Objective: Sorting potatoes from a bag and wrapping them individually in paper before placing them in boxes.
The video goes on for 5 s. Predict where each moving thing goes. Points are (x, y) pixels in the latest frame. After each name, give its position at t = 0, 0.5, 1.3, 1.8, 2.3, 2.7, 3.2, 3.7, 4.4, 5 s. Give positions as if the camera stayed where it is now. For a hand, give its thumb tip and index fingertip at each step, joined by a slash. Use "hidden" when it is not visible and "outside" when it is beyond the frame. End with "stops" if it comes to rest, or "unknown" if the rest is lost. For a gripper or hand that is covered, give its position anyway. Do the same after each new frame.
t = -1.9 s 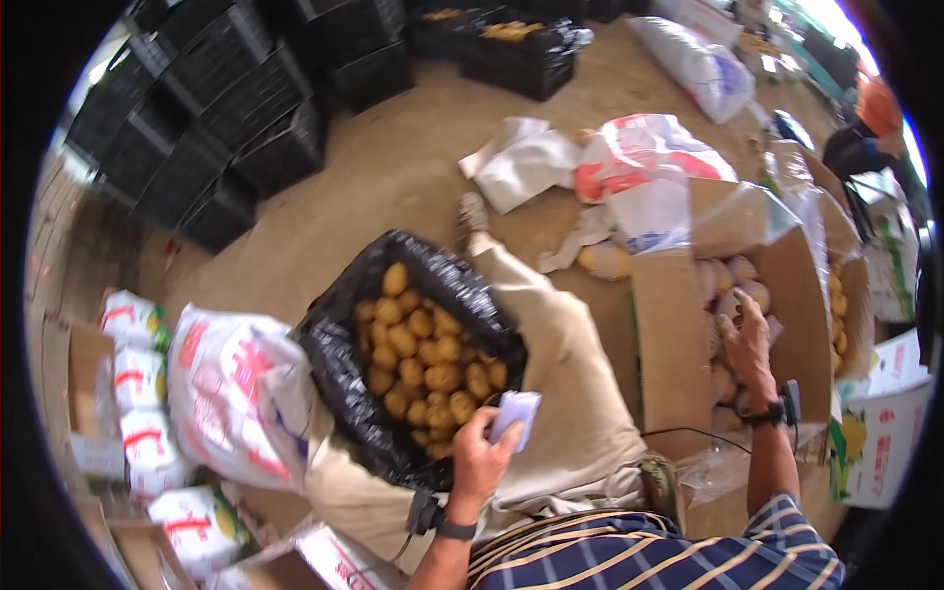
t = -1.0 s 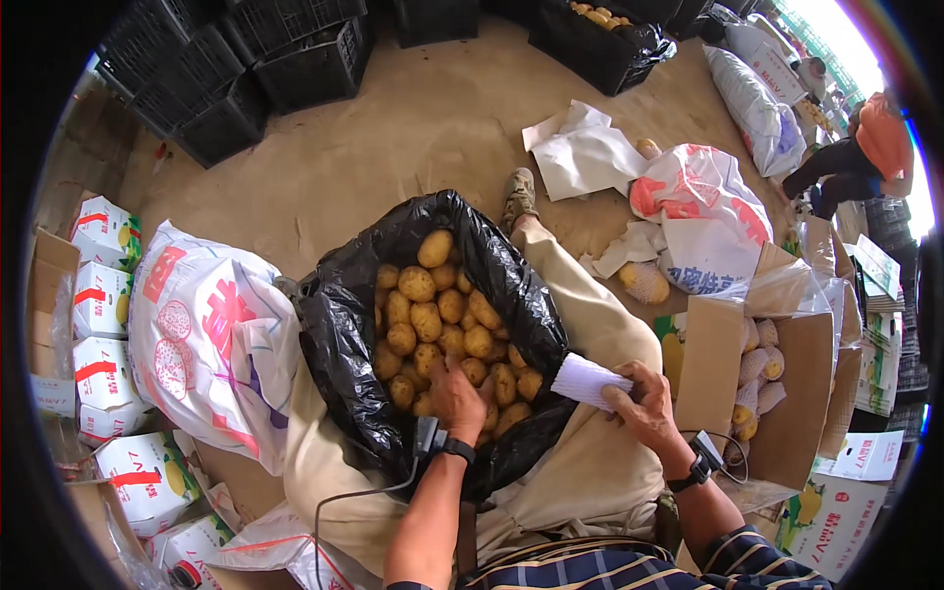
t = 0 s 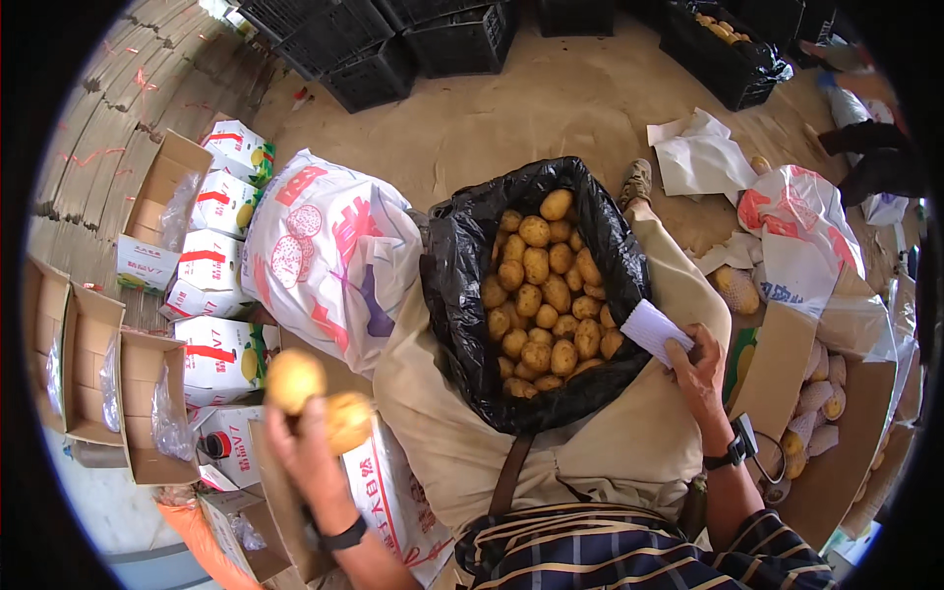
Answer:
white foam net sleeve: (656, 332) (681, 319) (686, 312) stops
pair of small yellow potatoes: hidden hidden (531, 321) (527, 291) (302, 465) hidden hidden hidden hidden hidden
small round potato: hidden hidden hidden hidden hidden hidden (531, 355) (528, 334) hidden hidden
left hand: (313, 402)/(294, 383) (437, 393)/(416, 368) (546, 333)/(536, 310) (533, 309)/(514, 285) (309, 465)/(287, 452) (450, 378)/(439, 354) (543, 375)/(526, 338) (542, 355)/(519, 322) (393, 423)/(364, 396) (554, 356)/(537, 324)
right hand: (671, 344)/(676, 336) (693, 338)/(702, 330) (688, 332)/(704, 324) (687, 330)/(702, 318) (694, 323)/(706, 315) (693, 323)/(705, 314) (687, 327)/(702, 318) (686, 326)/(702, 316) (696, 322)/(706, 314) (687, 328)/(703, 321)

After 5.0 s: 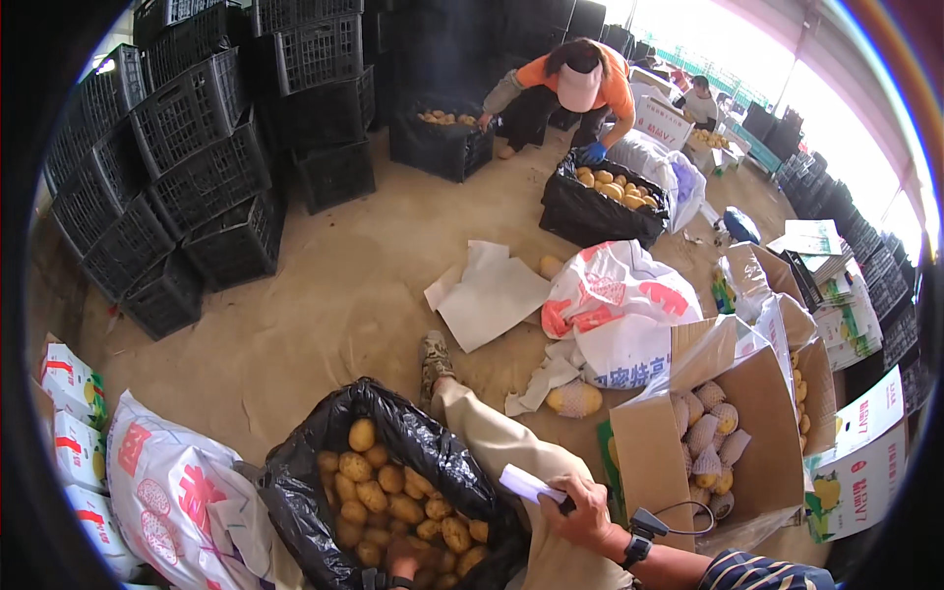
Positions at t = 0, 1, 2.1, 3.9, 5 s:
right hand: (539, 499)/(551, 488) (539, 499)/(550, 488) (547, 498)/(557, 484) (544, 488)/(549, 476) (555, 486)/(562, 477)

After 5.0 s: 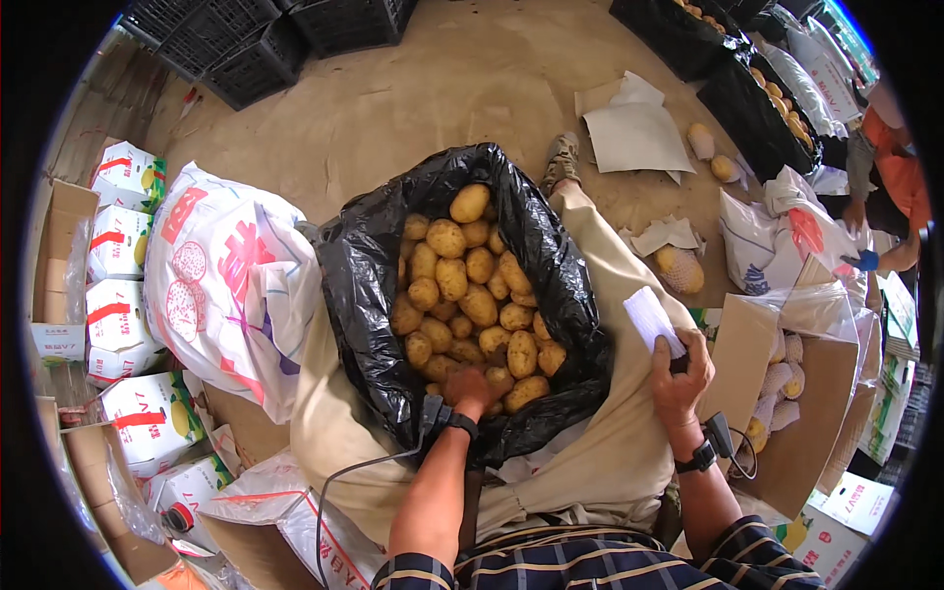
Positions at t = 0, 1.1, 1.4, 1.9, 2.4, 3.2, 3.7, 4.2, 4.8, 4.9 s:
pair of oval potatoes: (493, 382) (472, 386) (361, 460) hidden hidden hidden hidden hidden hidden hidden
oval yellow potato: hidden hidden hidden hidden (522, 350) (470, 360) (264, 571) hidden hidden hidden
left hand: (512, 385)/(484, 380) (470, 347)/(478, 353) (317, 419)/(353, 412) (282, 559)/(255, 546) (532, 357)/(510, 314) (450, 364)/(467, 336) (271, 586)/(226, 544) (447, 368)/(430, 341) (446, 355)/(423, 328) (440, 344)/(423, 312)

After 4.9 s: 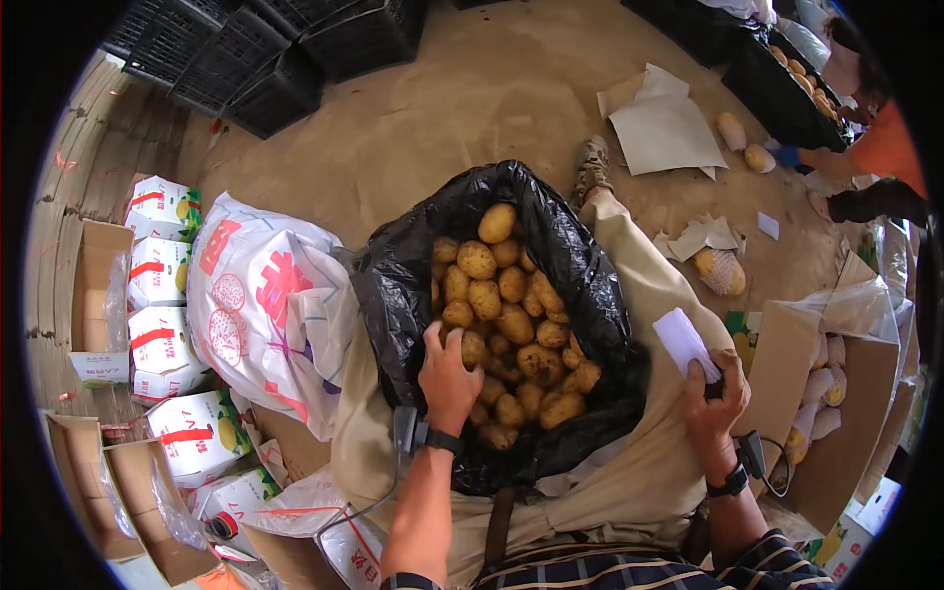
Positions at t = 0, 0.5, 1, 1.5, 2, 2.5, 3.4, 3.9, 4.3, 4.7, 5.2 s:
handful of yellow potatoes: (469, 348) (472, 334) (467, 327) (466, 327) (479, 302) (313, 518) hidden hidden hidden hidden hidden
round yellow potato: hidden hidden hidden hidden hidden hidden hidden (509, 286) (508, 288) (441, 352) outside
left hand: (476, 365)/(458, 333) (484, 349)/(468, 318) (496, 354)/(474, 325) (484, 325)/(453, 301) (494, 302)/(464, 284) (314, 529)/(282, 495) (526, 292)/(499, 281) (511, 311)/(484, 298) (517, 290)/(489, 294) (453, 362)/(429, 353) (314, 582)/(279, 584)
right hand: (696, 364)/(711, 355) (701, 367)/(715, 358) (698, 362)/(711, 353) (703, 366)/(718, 358) (707, 367)/(721, 359) (694, 357)/(706, 346) (690, 372)/(705, 360) (686, 369)/(700, 359) (702, 370)/(716, 359) (702, 347)/(712, 335) (697, 346)/(707, 332)

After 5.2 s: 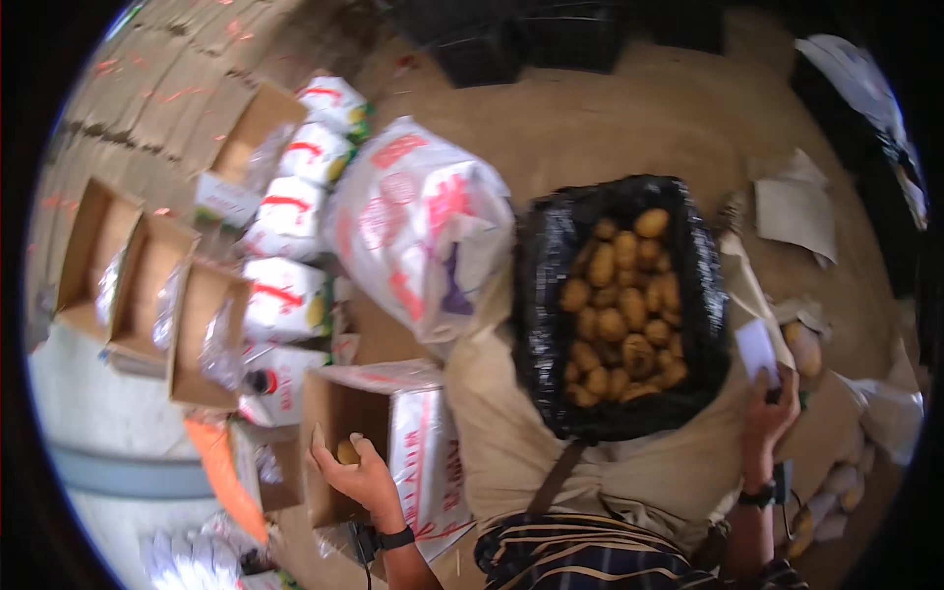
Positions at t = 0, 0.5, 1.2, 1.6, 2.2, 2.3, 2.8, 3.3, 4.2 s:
white foam net sleeve: (757, 353) (754, 362) (721, 369) (694, 387) (682, 407) (678, 409) (677, 411) (666, 408) (696, 414)
large oval potato: hidden hidden (681, 384) (662, 413) (654, 432) (656, 427) (653, 427) (635, 428) (657, 424)
left hand: (357, 437)/(321, 424) (616, 345)/(609, 310) (680, 412)/(689, 347) (658, 438)/(674, 374) (647, 453)/(673, 391) (648, 451)/(671, 391) (653, 448)/(658, 395) (628, 452)/(646, 391) (657, 423)/(666, 400)
right hand: (767, 371)/(778, 364) (758, 384)/(769, 382) (729, 394)/(739, 376) (708, 401)/(718, 384) (690, 423)/(701, 405) (682, 436)/(693, 417) (683, 438)/(692, 420) (677, 428)/(684, 413) (723, 408)/(717, 409)

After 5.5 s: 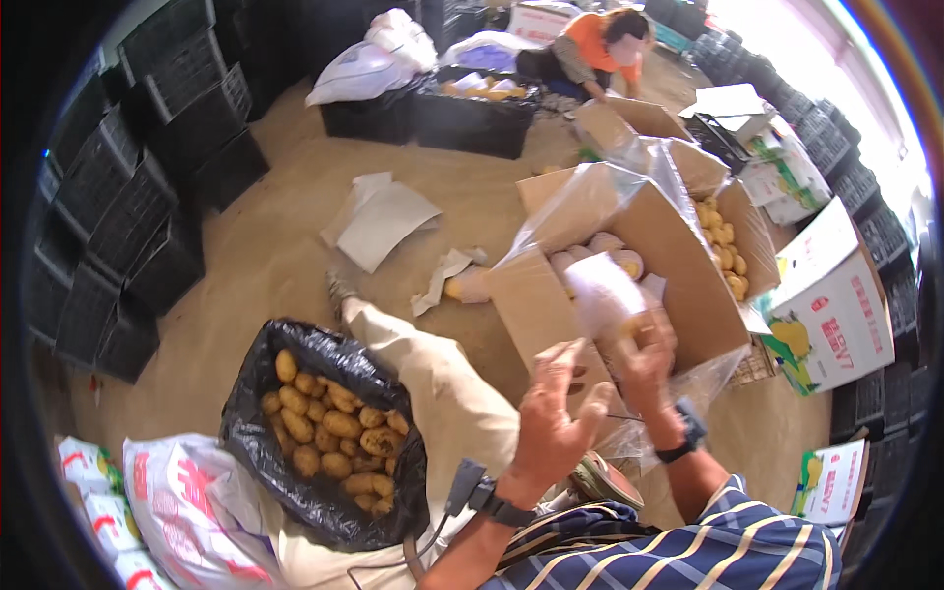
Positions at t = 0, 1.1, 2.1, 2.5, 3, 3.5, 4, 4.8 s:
large oblong potato: hidden (353, 422) (359, 447) (351, 434) (338, 409) (334, 422) (370, 429) (365, 474)
medium yellow potato: hidden hidden hidden (363, 460) (376, 451) (367, 465) (411, 467) (397, 498)
left hand: (603, 389)/(582, 343) (360, 415)/(354, 430) (360, 450)/(364, 460) (326, 456)/(304, 451) (382, 457)/(367, 445) (367, 469)/(359, 452) (214, 500)/(216, 501) (281, 554)/(276, 553)
right hand: (613, 336)/(627, 302) (362, 398)/(338, 388) (367, 460)/(352, 433) (351, 423)/(353, 427) (346, 410)/(338, 399) (338, 420)/(340, 414) (376, 415)/(375, 436) (361, 465)/(376, 469)

